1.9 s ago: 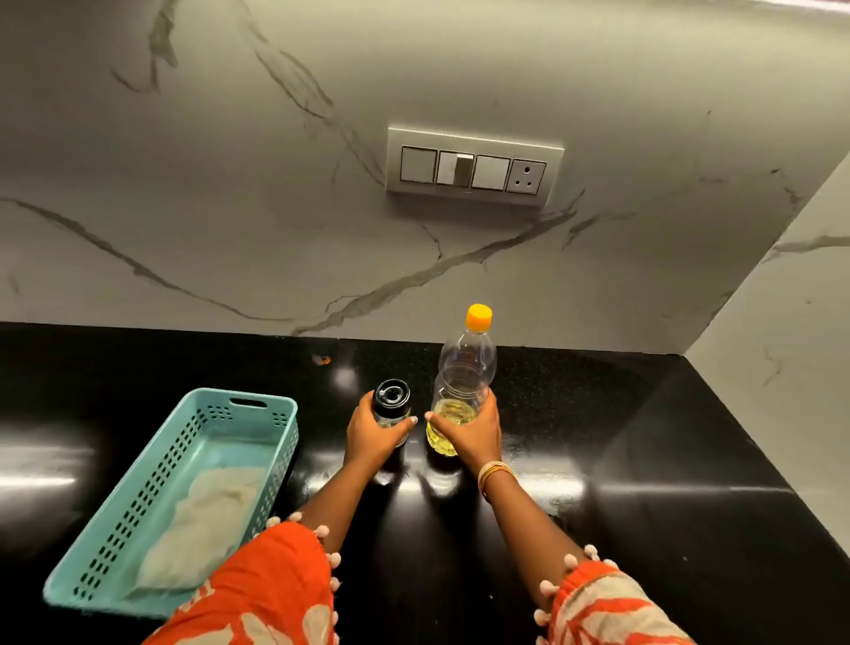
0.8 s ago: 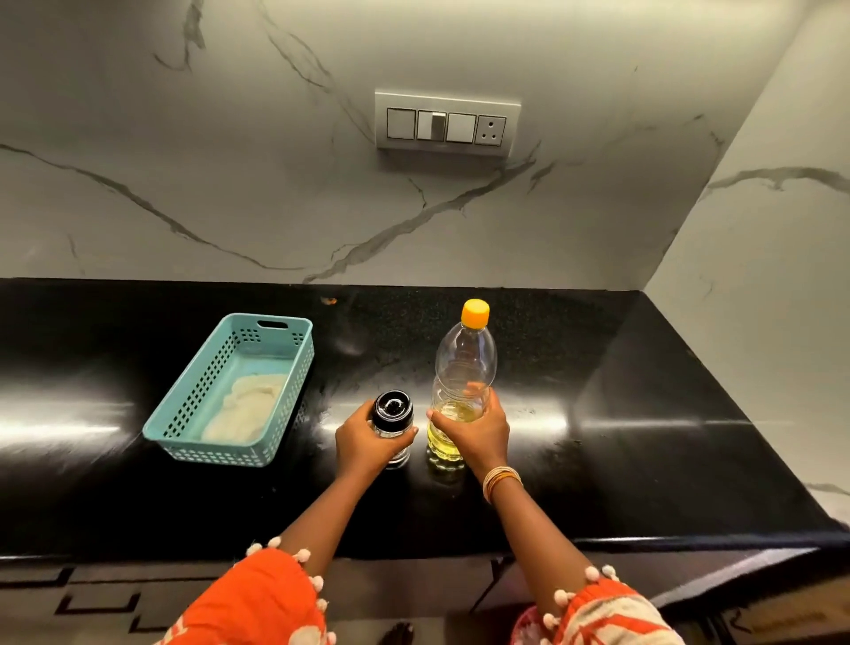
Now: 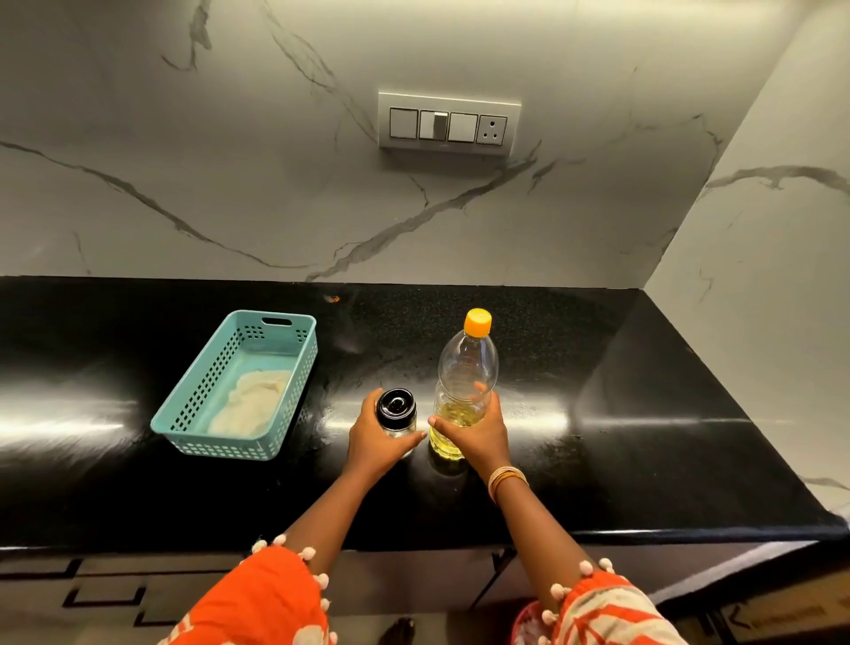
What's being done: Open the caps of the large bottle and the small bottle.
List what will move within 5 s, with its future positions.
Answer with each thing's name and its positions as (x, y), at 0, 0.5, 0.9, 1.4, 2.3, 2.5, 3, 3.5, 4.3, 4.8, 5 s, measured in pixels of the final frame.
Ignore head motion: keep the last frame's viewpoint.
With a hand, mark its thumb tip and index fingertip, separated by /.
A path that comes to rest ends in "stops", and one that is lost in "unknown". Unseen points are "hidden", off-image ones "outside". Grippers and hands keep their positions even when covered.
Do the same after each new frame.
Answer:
yellow bottle cap: (478, 321) (478, 321) (479, 317) (477, 315) (481, 313) (480, 314) (480, 315) (480, 314) (518, 323) (505, 430) (506, 437)
left hand: (427, 428)/(386, 392) (485, 360)/(470, 330) (492, 344)/(483, 325) (487, 341)/(481, 318) (495, 341)/(491, 323) (492, 343)/(487, 322) (492, 343)/(489, 325) (493, 344)/(488, 326) (495, 345)/(488, 333) stops
right hand: (429, 419)/(468, 387) (501, 366)/(498, 348) (472, 323)/(486, 315) (467, 315)/(482, 311) (472, 322)/(492, 288) (472, 328)/(487, 284) (471, 326)/(488, 278) (469, 325)/(487, 275) (527, 313)/(516, 318) (503, 415)/(505, 435) (502, 426)/(507, 435)

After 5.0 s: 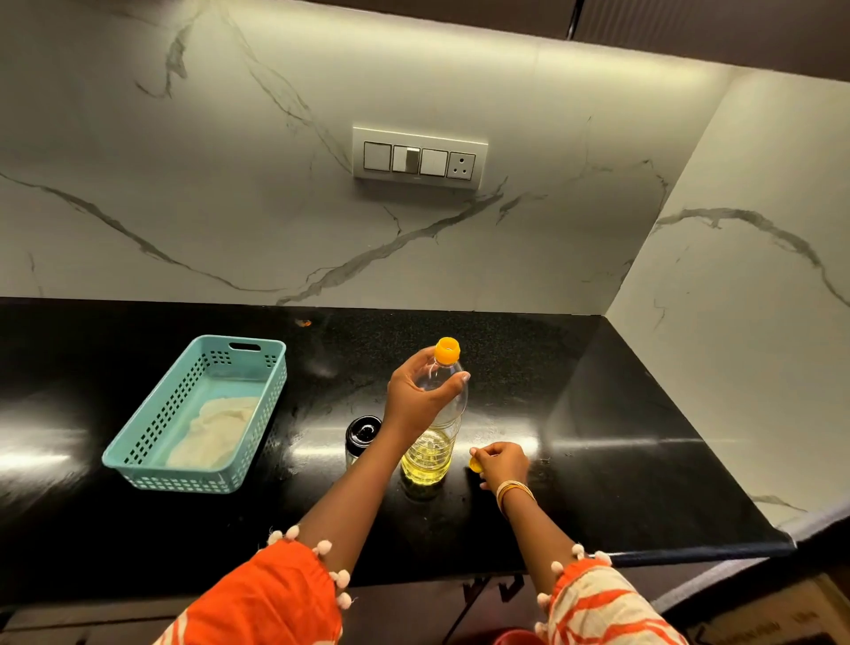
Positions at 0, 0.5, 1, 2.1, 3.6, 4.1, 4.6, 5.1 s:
black spout lid: (364, 431) (364, 431) (364, 431) (359, 432) (435, 472) (484, 491) stops
left hand: (465, 376)/(456, 364) (465, 377)/(455, 364) (466, 417)/(426, 352) (371, 452)/(364, 420) (422, 472)/(421, 476) (448, 477)/(448, 484) (427, 477)/(429, 485) (388, 484)/(390, 501)
right hand: (471, 451)/(476, 460) (482, 458)/(483, 456) (481, 477)/(477, 472) (366, 429)/(367, 422) (444, 477)/(426, 473) (494, 500)/(489, 492) (499, 501)/(498, 501) (482, 478)/(479, 502)

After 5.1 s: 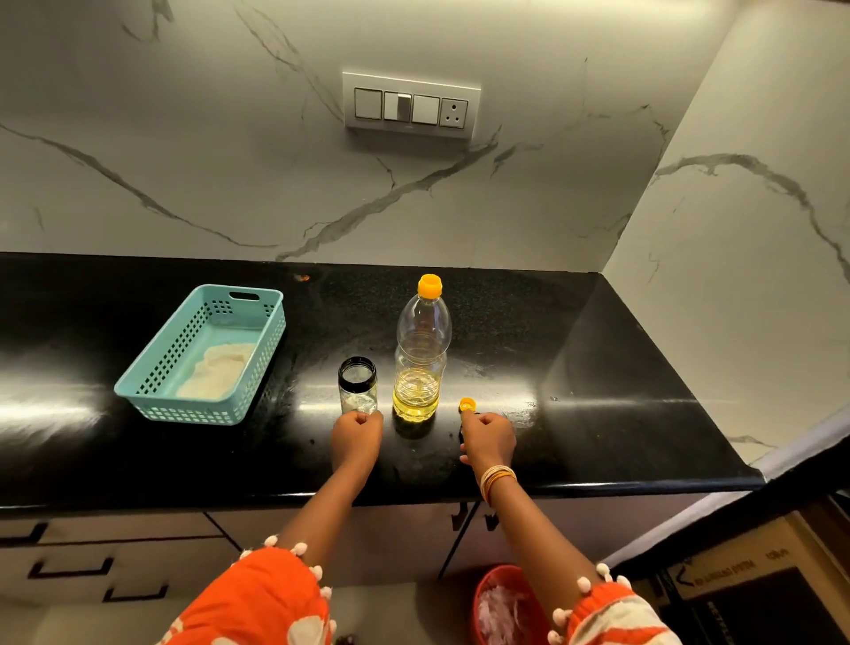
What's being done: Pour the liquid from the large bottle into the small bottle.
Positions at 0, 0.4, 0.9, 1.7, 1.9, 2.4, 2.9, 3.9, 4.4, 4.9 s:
large clear plastic oil bottle: (422, 348) (422, 348) (420, 349) (414, 327) (409, 313) (437, 330) (438, 323) (430, 300) (422, 294) (418, 293)
left hand: (376, 416)/(378, 431) (357, 405)/(328, 393) (378, 386)/(355, 362) (379, 378)/(365, 355) stops
right hand: (465, 410)/(461, 431) (398, 390)/(419, 387) (390, 352)/(446, 332) (393, 338)/(419, 307) (404, 343)/(416, 303) (428, 354)/(417, 311) (436, 353)/(413, 314) (429, 324)/(399, 300) (421, 315)/(389, 296) (415, 313)/(383, 297)

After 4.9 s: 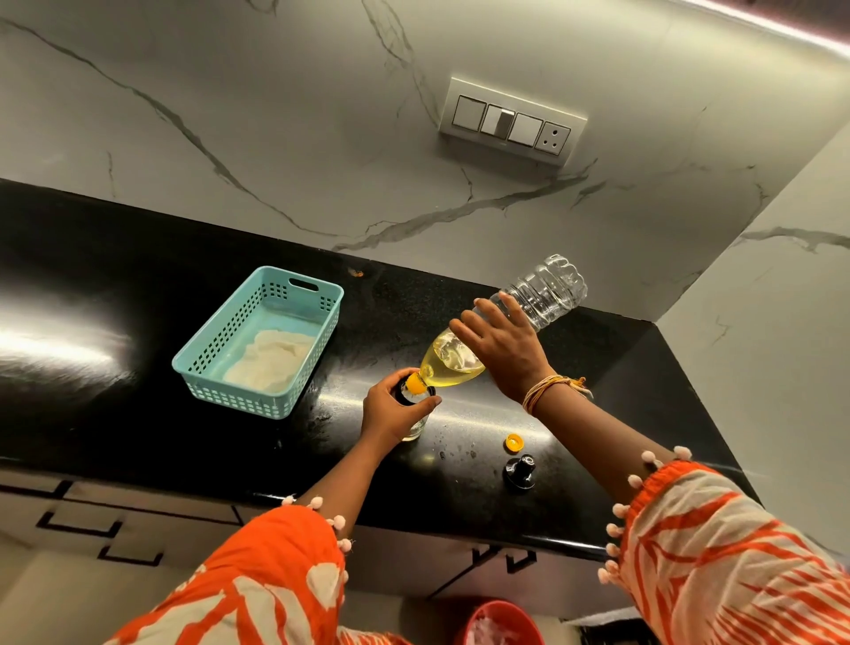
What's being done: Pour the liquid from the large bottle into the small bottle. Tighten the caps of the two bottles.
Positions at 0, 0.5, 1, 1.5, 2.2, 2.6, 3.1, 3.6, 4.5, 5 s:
large clear plastic oil bottle: (499, 324) (502, 324) (504, 324) (505, 323) (504, 322) (505, 322) (512, 363) (490, 383) (484, 377) (483, 377)
left hand: (438, 401)/(424, 376) (437, 402)/(425, 377) (437, 402)/(425, 378) (438, 402)/(425, 378) (438, 402)/(423, 379) (438, 401)/(423, 377) (438, 402)/(425, 375) (437, 402)/(422, 376) (440, 401)/(422, 376) (461, 364)/(446, 345)
right hand: (491, 343)/(462, 321) (494, 343)/(467, 320) (497, 343)/(469, 320) (498, 343)/(469, 319) (495, 338)/(467, 319) (496, 339)/(468, 317) (509, 386)/(485, 347) (470, 402)/(475, 356) (459, 378)/(499, 355) (502, 405)/(511, 383)

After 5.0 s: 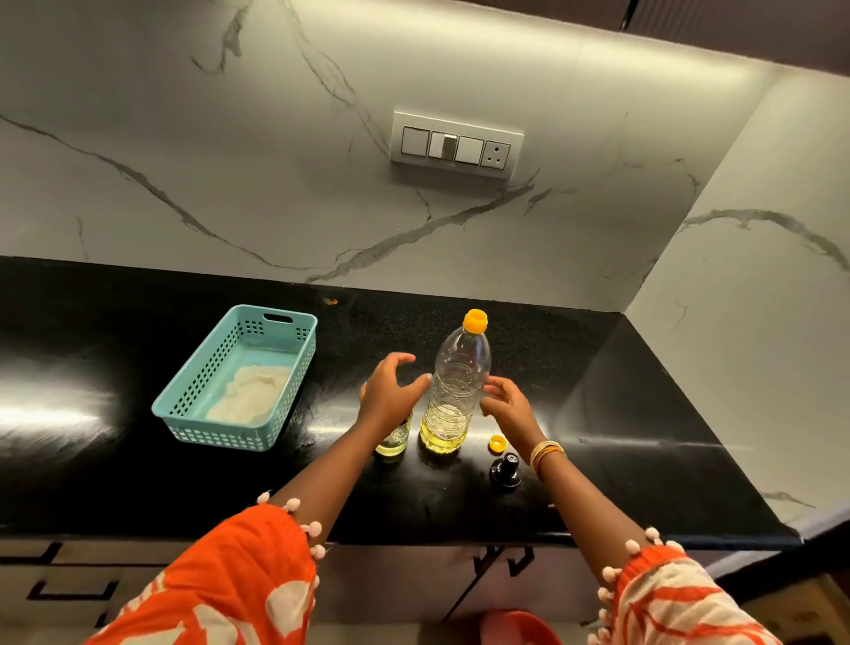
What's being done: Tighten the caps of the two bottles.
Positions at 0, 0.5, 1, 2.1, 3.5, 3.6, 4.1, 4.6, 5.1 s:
yellow bottle cap: (497, 444) (497, 443) (486, 412) (481, 314) (557, 434) (557, 434) (558, 430) (502, 342) (477, 312)
left hand: (431, 372)/(416, 357) (486, 342)/(475, 329) (484, 345)/(475, 332) (480, 342)/(479, 327) stops
right hand: (477, 407)/(485, 385) (495, 444)/(501, 430) (483, 414)/(486, 417) (476, 325)/(470, 295) (539, 366)/(534, 361) (551, 394)/(549, 386) (562, 438)/(557, 431) (494, 345)/(499, 334) (468, 320)/(477, 307)

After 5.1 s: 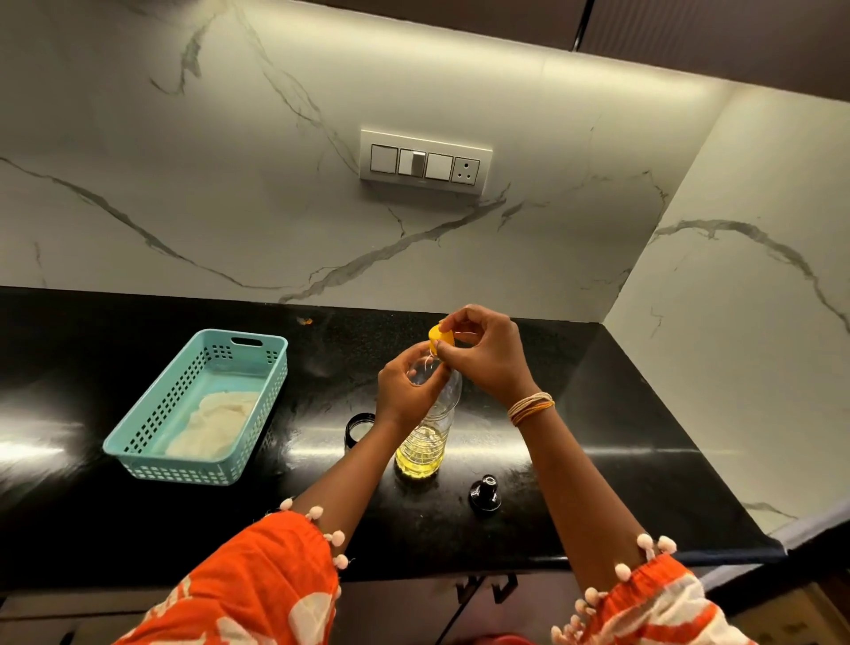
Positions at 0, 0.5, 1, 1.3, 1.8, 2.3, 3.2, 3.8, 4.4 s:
black spout lid: (485, 493) (485, 493) (485, 493) (485, 493) (485, 493) (485, 493) (382, 428) (363, 428) (367, 430)
left hand: (448, 361)/(444, 343) (449, 361)/(444, 343) (449, 362)/(444, 343) (448, 364)/(442, 341) (451, 362)/(443, 340) (447, 424)/(409, 359) (377, 445)/(365, 416) (369, 452)/(366, 419) (364, 452)/(359, 412)
right hand: (434, 341)/(443, 327) (441, 346)/(439, 324) (438, 345)/(438, 321) (434, 342)/(442, 320) (437, 341)/(443, 322) (474, 453)/(486, 452) (363, 437)/(379, 418) (348, 436)/(370, 426) (349, 434)/(382, 405)

